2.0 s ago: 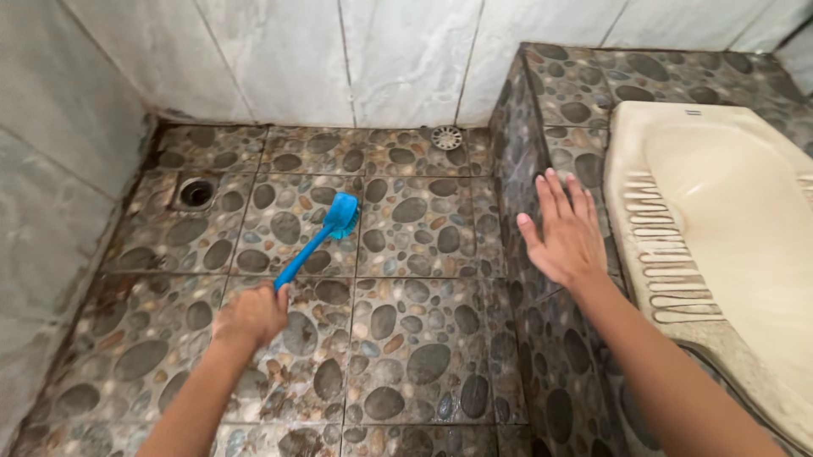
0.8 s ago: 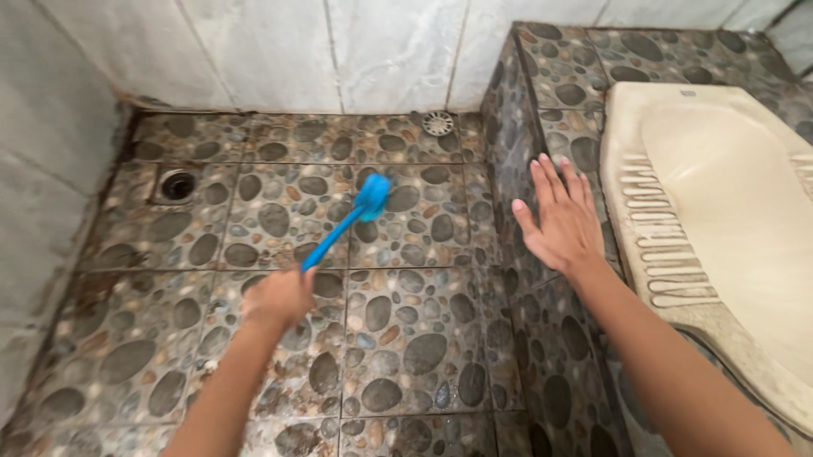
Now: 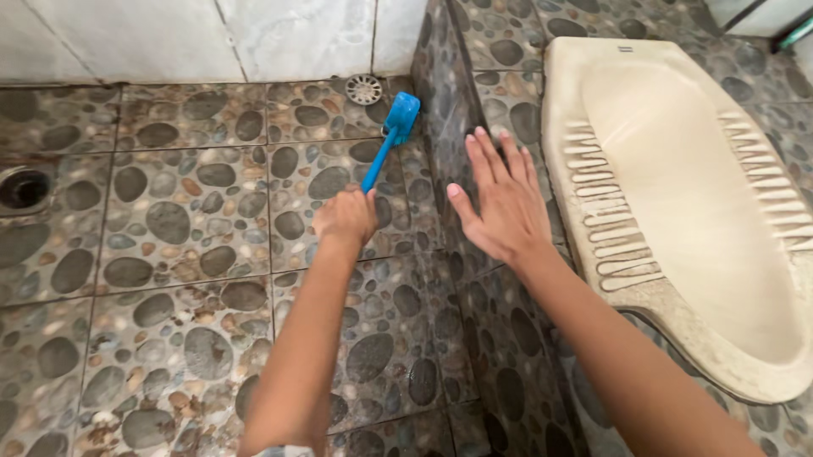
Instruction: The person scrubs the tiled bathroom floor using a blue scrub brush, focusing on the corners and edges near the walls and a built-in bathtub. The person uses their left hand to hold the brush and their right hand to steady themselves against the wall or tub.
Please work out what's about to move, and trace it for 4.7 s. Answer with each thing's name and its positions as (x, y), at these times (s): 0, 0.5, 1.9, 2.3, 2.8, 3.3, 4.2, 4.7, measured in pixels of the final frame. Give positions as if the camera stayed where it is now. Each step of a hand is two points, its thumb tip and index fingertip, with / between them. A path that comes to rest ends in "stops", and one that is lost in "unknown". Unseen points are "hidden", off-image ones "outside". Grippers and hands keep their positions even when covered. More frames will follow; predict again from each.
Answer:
blue long-handled scrub brush: (389, 142) (293, 222) (363, 172) (187, 292) (349, 178) (386, 184) (392, 175) (388, 191)
left hand: (373, 192)/(357, 202) (265, 286)/(240, 291) (338, 227)/(321, 230) (131, 377)/(109, 385) (319, 231)/(302, 243) (366, 230)/(348, 241) (375, 224)/(359, 239) (363, 241)/(351, 255)
right hand: (454, 190)/(474, 137) (442, 205)/(461, 142) (461, 197)/(481, 139) (453, 208)/(473, 149) (455, 200)/(476, 144) (458, 200)/(480, 143) (465, 199)/(486, 146) (469, 193)/(487, 141)

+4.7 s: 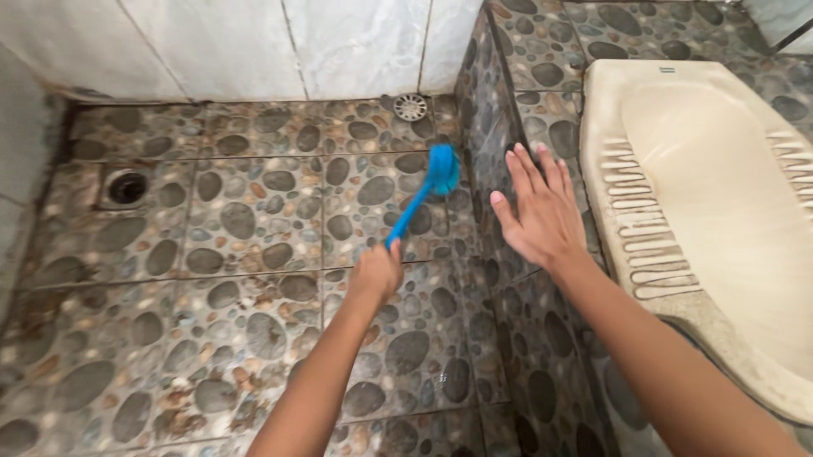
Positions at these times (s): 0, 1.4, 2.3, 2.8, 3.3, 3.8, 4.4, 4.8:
blue long-handled scrub brush: (422, 194) (434, 163) (424, 251) (433, 148) (421, 222) (406, 294) (428, 146) (432, 154)
left hand: (397, 238)/(385, 251) (421, 207)/(402, 216) (387, 307)/(363, 314) (423, 191)/(405, 204) (394, 276)/(373, 282) (364, 360)/(336, 366) (417, 189)/(401, 202) (422, 198)/(404, 210)

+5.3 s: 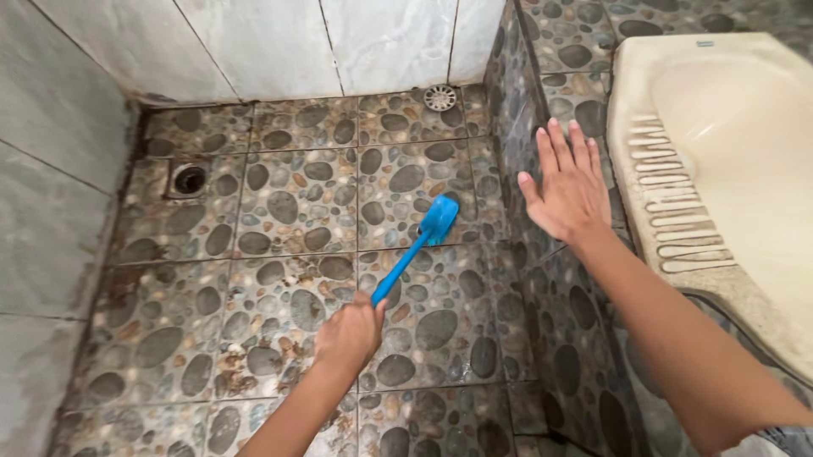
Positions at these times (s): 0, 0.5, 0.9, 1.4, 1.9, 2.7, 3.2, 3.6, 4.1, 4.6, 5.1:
blue long-handled scrub brush: (414, 249) (439, 199) (467, 123) (444, 186) (401, 257) (465, 142) (405, 232) (393, 257) (459, 134) (447, 186) (416, 261)
left hand: (384, 302)/(362, 310) (412, 249)/(391, 255) (458, 165)/(442, 179) (423, 232)/(405, 242) (370, 309)/(350, 320) (454, 185)/(440, 198) (376, 285)/(359, 296) (362, 309)/(341, 319) (446, 175)/(432, 187) (420, 233)/(405, 240) (378, 315)/(357, 327)

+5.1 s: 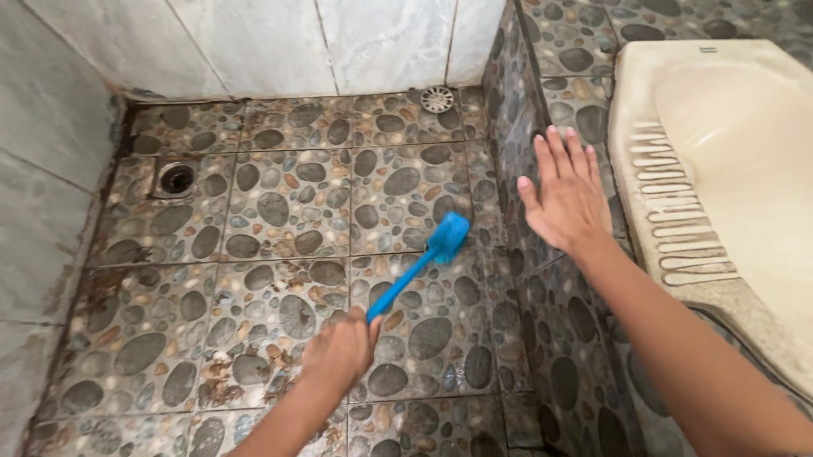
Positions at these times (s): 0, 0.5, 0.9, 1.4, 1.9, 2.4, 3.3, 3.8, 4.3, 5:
blue long-handled scrub brush: (418, 265) (464, 142) (466, 143) (399, 239) (404, 260) (483, 168) (412, 320) (479, 210) (476, 190) (391, 308)
left hand: (379, 320)/(357, 332) (453, 186)/(438, 197) (454, 190)/(438, 201) (370, 291)/(349, 301) (379, 327)/(354, 343) (477, 208)/(457, 222) (384, 399)/(362, 414) (464, 261)/(439, 264) (462, 242)/(437, 244) (361, 389)/(338, 397)
right hand: (523, 180)/(543, 136) (528, 176)/(549, 131) (533, 174)/(555, 129) (530, 180)/(544, 135) (530, 182)/(544, 139) (532, 184)/(544, 141) (515, 164)/(530, 113) (518, 160)/(540, 110) (524, 162)/(542, 115) (518, 167)/(528, 122)

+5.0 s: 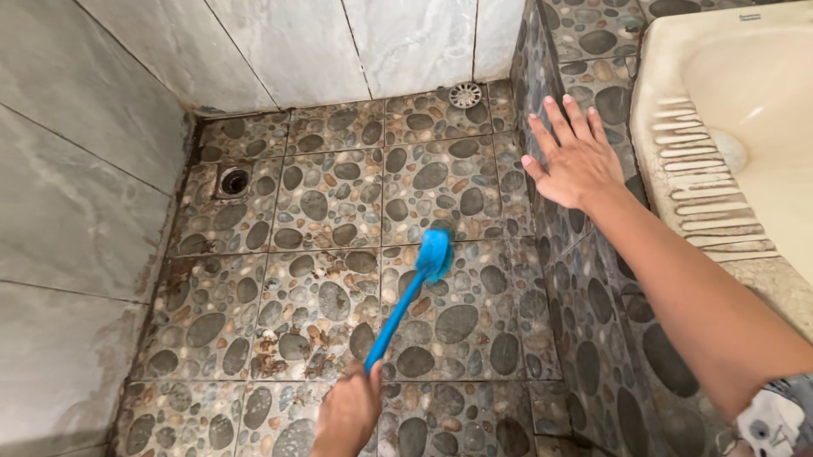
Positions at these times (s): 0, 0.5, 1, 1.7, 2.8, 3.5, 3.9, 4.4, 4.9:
blue long-handled scrub brush: (409, 296) (492, 172) (481, 184) (379, 296) (489, 152) (400, 307) (440, 257) (487, 144) (488, 189)
left hand: (379, 367)/(361, 374) (481, 223)/(465, 236) (466, 232)/(452, 247) (356, 366)/(342, 378) (480, 198)/(462, 211) (368, 374)/(347, 384) (414, 324)/(395, 329) (485, 191)/(469, 207) (477, 242)/(459, 254)

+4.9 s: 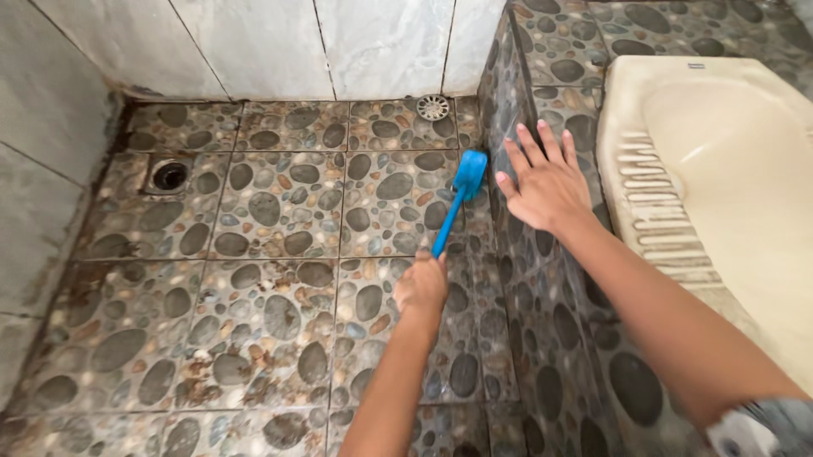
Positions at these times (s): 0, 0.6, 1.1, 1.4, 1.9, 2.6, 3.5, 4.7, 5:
blue long-handled scrub brush: (457, 203) (343, 330) (418, 235) (461, 175) (447, 222) (352, 328) (458, 160) (372, 291) (431, 220)
left hand: (445, 256)/(426, 267) (304, 405)/(276, 415) (397, 294)/(379, 305) (451, 224)/(428, 229) (426, 279)/(406, 289) (320, 404)/(295, 415) (447, 205)/(431, 218) (346, 363)/(326, 382) (408, 277)/(392, 287)
right hand: (501, 175)/(512, 140) (503, 180)/(512, 143) (489, 190)/(505, 145) stops

